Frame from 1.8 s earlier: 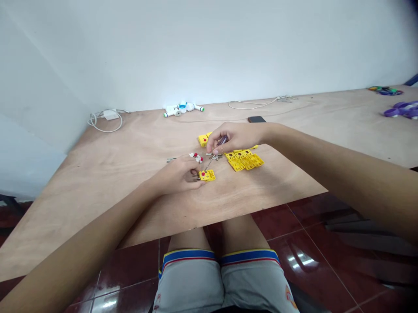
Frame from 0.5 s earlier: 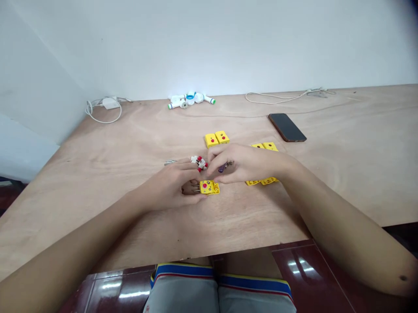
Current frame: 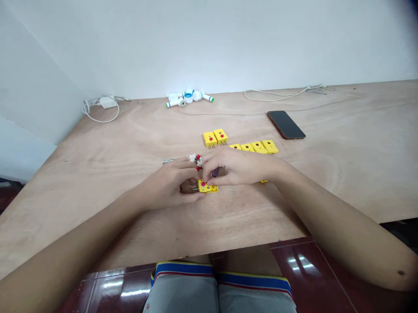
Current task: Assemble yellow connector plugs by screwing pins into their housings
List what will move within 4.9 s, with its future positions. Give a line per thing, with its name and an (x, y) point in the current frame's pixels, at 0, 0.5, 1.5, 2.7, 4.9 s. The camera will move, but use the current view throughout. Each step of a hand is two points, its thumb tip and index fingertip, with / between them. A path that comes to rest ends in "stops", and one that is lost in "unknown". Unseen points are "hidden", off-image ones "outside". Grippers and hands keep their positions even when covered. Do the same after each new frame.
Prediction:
small screwdriver with purple-red handle: (215, 172) (231, 144) (220, 152) (210, 160) hidden
right hand: (208, 183)/(209, 188) (224, 154)/(220, 156) (224, 107)/(232, 145) (210, 117)/(221, 154) unknown

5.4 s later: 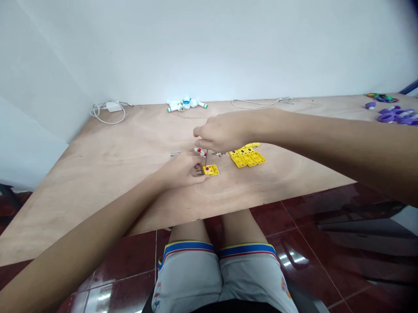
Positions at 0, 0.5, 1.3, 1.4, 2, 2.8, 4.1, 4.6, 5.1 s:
right hand: (202, 149)/(217, 149) (206, 152)/(220, 146) (205, 148)/(202, 152) unknown

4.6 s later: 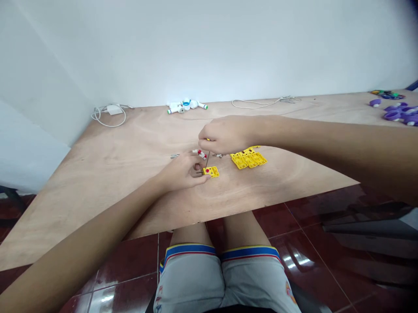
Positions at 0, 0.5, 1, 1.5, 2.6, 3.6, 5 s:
small screwdriver with purple-red handle: (210, 152) (209, 154) (209, 153) (211, 149) (219, 154) (231, 128) (227, 142)
left hand: (208, 176)/(202, 173) (208, 177)/(201, 174) (208, 177)/(201, 173) (207, 177)/(201, 173) (205, 165)/(211, 167) (208, 154)/(209, 158) (212, 182)/(208, 171)
right hand: (204, 146)/(215, 152) (210, 154)/(221, 154) (205, 150)/(202, 152) (210, 151)/(202, 155) (215, 163)/(219, 163) (217, 129)/(229, 137) (227, 123)/(225, 133)

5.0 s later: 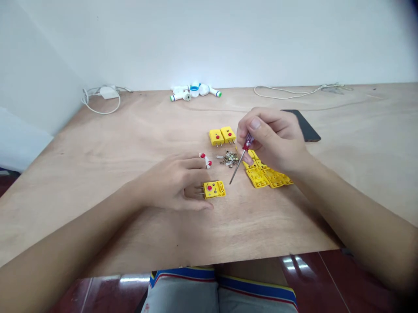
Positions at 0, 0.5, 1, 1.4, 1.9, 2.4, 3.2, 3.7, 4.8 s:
small screwdriver with purple-red handle: (243, 154) (229, 163) (231, 166) (231, 166) (229, 170) (224, 171) (217, 174) (220, 174) (217, 178)
left hand: (213, 207)/(209, 188) (214, 194)/(208, 189) (215, 195)/(209, 188) (215, 197)/(207, 189) (215, 197)/(208, 188) (214, 196)/(208, 188) (213, 198)/(201, 188) (212, 197)/(202, 185) (210, 197)/(199, 187)
right hand: (247, 123)/(242, 139) (234, 140)/(230, 155) (227, 156)/(230, 163) (230, 154)/(230, 165) (228, 159)/(228, 168) (217, 158)/(231, 164) (213, 168)/(228, 174) (219, 170)/(243, 179) (221, 177)/(237, 190)

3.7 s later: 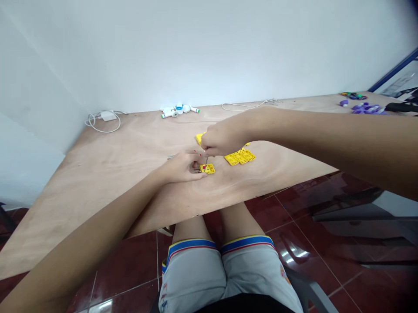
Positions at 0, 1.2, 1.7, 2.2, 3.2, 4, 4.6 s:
right hand: (207, 152)/(222, 155) (210, 155)/(218, 156) (201, 150)/(207, 151) (201, 154)/(216, 157) (196, 155)/(197, 157) (199, 157)/(196, 156) (207, 156)/(204, 158)

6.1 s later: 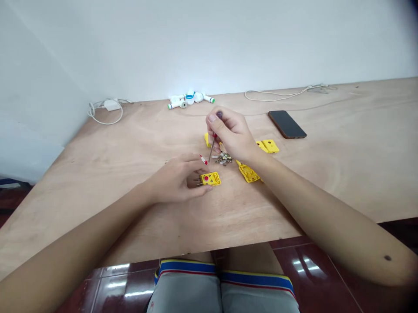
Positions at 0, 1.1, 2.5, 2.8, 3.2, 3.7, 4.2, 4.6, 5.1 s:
small screwdriver with purple-red handle: (214, 138) (208, 156) (229, 134) (228, 134) (227, 134) (228, 134) (226, 136) (224, 140) (226, 135)
left hand: (209, 186)/(211, 176) (207, 184)/(209, 177) (207, 185)/(204, 178) (207, 184)/(205, 178) (206, 185)/(203, 178) (207, 185)/(203, 178) (206, 184)/(203, 178) (206, 185)/(203, 177) (206, 185)/(206, 176)
right hand: (203, 114)/(211, 128) (193, 149)/(208, 156) (219, 115)/(227, 130) (217, 111)/(226, 128) (214, 113)/(226, 129) (215, 112)/(226, 128) (209, 120)/(222, 133) (207, 125)/(221, 137) (212, 117)/(223, 131)

